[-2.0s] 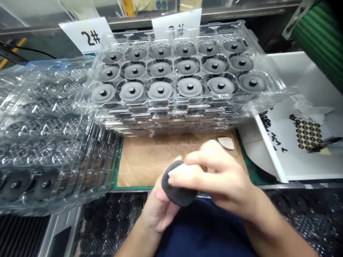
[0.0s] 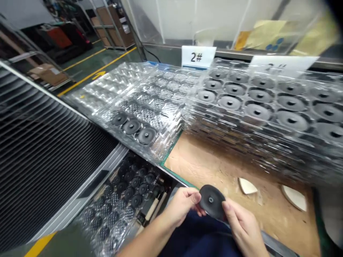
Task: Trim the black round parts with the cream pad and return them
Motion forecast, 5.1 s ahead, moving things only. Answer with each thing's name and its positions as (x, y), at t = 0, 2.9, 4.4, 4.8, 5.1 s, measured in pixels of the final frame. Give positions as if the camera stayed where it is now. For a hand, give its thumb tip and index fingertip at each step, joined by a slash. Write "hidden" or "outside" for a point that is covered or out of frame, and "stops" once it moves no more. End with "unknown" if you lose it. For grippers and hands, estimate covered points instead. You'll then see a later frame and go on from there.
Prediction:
black round plastic part: hidden hidden (273, 210) (231, 169) (234, 166)

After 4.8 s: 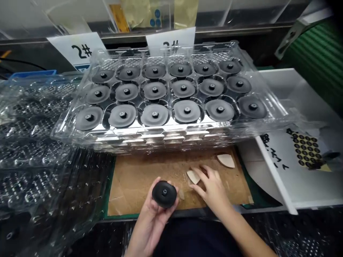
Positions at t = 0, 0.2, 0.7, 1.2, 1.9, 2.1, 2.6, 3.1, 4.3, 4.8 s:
black round plastic part: (164, 193) (163, 194) (191, 251) outside outside outside (181, 236) (168, 226) (166, 215) (162, 207)
cream wedge-shaped pad: (193, 176) (193, 177) (184, 216) (188, 247) (208, 217) (190, 220) (203, 212) (193, 221) (186, 237) (176, 209)
left hand: (156, 201)/(160, 181) (151, 198)/(157, 178) outside/(200, 220) outside/(220, 252) outside/(207, 228) outside/(211, 242) (183, 250)/(177, 199) (177, 253)/(158, 198) (171, 230)/(156, 190) (161, 222)/(153, 189)
right hand: (190, 185)/(190, 171) (193, 181)/(190, 170) (194, 239)/(177, 248) outside (214, 227)/(192, 244) (219, 240)/(194, 256) (205, 228)/(187, 220) (196, 235)/(182, 221) (190, 240)/(175, 224) (180, 236)/(163, 227)

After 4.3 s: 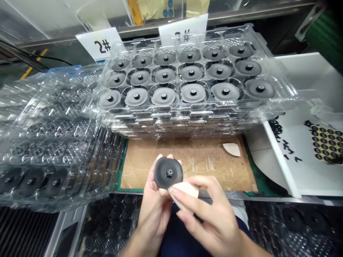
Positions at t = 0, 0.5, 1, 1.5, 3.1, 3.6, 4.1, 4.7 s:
black round plastic part: (168, 173) (165, 168) (166, 168) (172, 182) (186, 188) (175, 167) (182, 170) (182, 172)
cream wedge-shaped pad: (185, 194) (179, 173) (212, 182) (172, 167) (176, 163) (202, 169) (180, 180) (178, 185)
left hand: (172, 182)/(161, 157) (164, 176)/(158, 156) (165, 177)/(161, 154) (182, 186)/(179, 167) (188, 186)/(187, 164) (166, 171)/(174, 155) (182, 177)/(179, 157) (183, 192)/(182, 163)
right hand: (187, 192)/(176, 179) (179, 186)/(166, 179) (210, 169)/(204, 171) (186, 179)/(172, 171) (190, 165)/(176, 165) (199, 172)/(199, 164) (190, 176)/(177, 170) (191, 188)/(176, 178)

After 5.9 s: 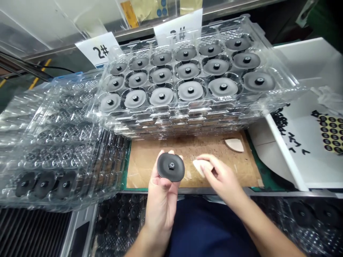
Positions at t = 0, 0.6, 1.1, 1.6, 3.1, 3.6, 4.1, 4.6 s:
black round plastic part: (171, 167) (178, 174) (187, 185) (182, 196) (188, 199) (177, 175) (176, 176) (183, 191)
cream wedge-shaped pad: (202, 167) (178, 191) (204, 190) (199, 164) (177, 177) (206, 161) (171, 190) (201, 156)
left hand: (165, 177)/(162, 154) (177, 182)/(173, 158) (185, 201)/(181, 165) (162, 205)/(183, 171) (185, 207)/(191, 174) (170, 182)/(173, 158) (176, 184)/(180, 164) (174, 199)/(181, 167)
right hand: (200, 168)/(193, 164) (184, 189)/(168, 182) (214, 195)/(196, 192) (203, 164)/(192, 161) (193, 180)/(175, 185) (204, 164)/(198, 154) (180, 188)/(168, 184) (206, 156)/(195, 151)

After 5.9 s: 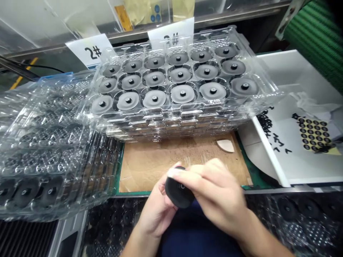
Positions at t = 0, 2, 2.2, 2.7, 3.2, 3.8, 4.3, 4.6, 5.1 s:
black round plastic part: (180, 188) (173, 195) (173, 193) (178, 195) (173, 187) (168, 179) (176, 179) (184, 192) (183, 202)
cream wedge-shaped pad: (174, 173) (186, 163) (186, 168) (187, 180) (161, 181) (198, 171) (159, 184) (195, 181) (179, 173)
left hand: (172, 190)/(177, 166) (178, 207)/(177, 174) (171, 205)/(174, 171) (174, 202)/(181, 171) unknown
right hand: (198, 173)/(181, 165) (200, 172)/(183, 173) (197, 188)/(188, 188) (189, 180)/(171, 185) (188, 180)/(170, 183) (199, 175)/(192, 168) (178, 198)/(162, 191) (206, 184)/(191, 179) (197, 177)/(179, 179)

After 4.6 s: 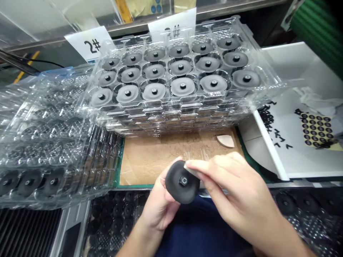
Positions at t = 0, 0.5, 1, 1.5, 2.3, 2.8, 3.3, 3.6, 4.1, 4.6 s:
black round plastic part: (183, 182) (181, 192) (177, 187) (178, 192) (171, 180) (173, 182) (181, 197) (171, 185) (179, 181) (175, 199)
cream wedge-shaped pad: (193, 171) (178, 163) (200, 159) (156, 177) (166, 188) (187, 181) (189, 161) (189, 155) stops
left hand: (181, 193)/(179, 162) (174, 202)/(186, 173) (171, 195)/(182, 166) (173, 188)/(181, 164) (174, 182)/(171, 162) (166, 199)/(171, 163) (180, 193)/(190, 180) (153, 179)/(177, 168) (183, 197)/(152, 161) (181, 219)/(163, 160)
right hand: (204, 174)/(189, 170) (196, 167)/(178, 169) (201, 162)/(193, 155) (179, 179)/(160, 187) (169, 196)/(154, 197) (193, 181)/(180, 182) (183, 184)/(168, 193) (192, 152)/(188, 148) (196, 167)/(192, 163) (178, 205)/(174, 194)

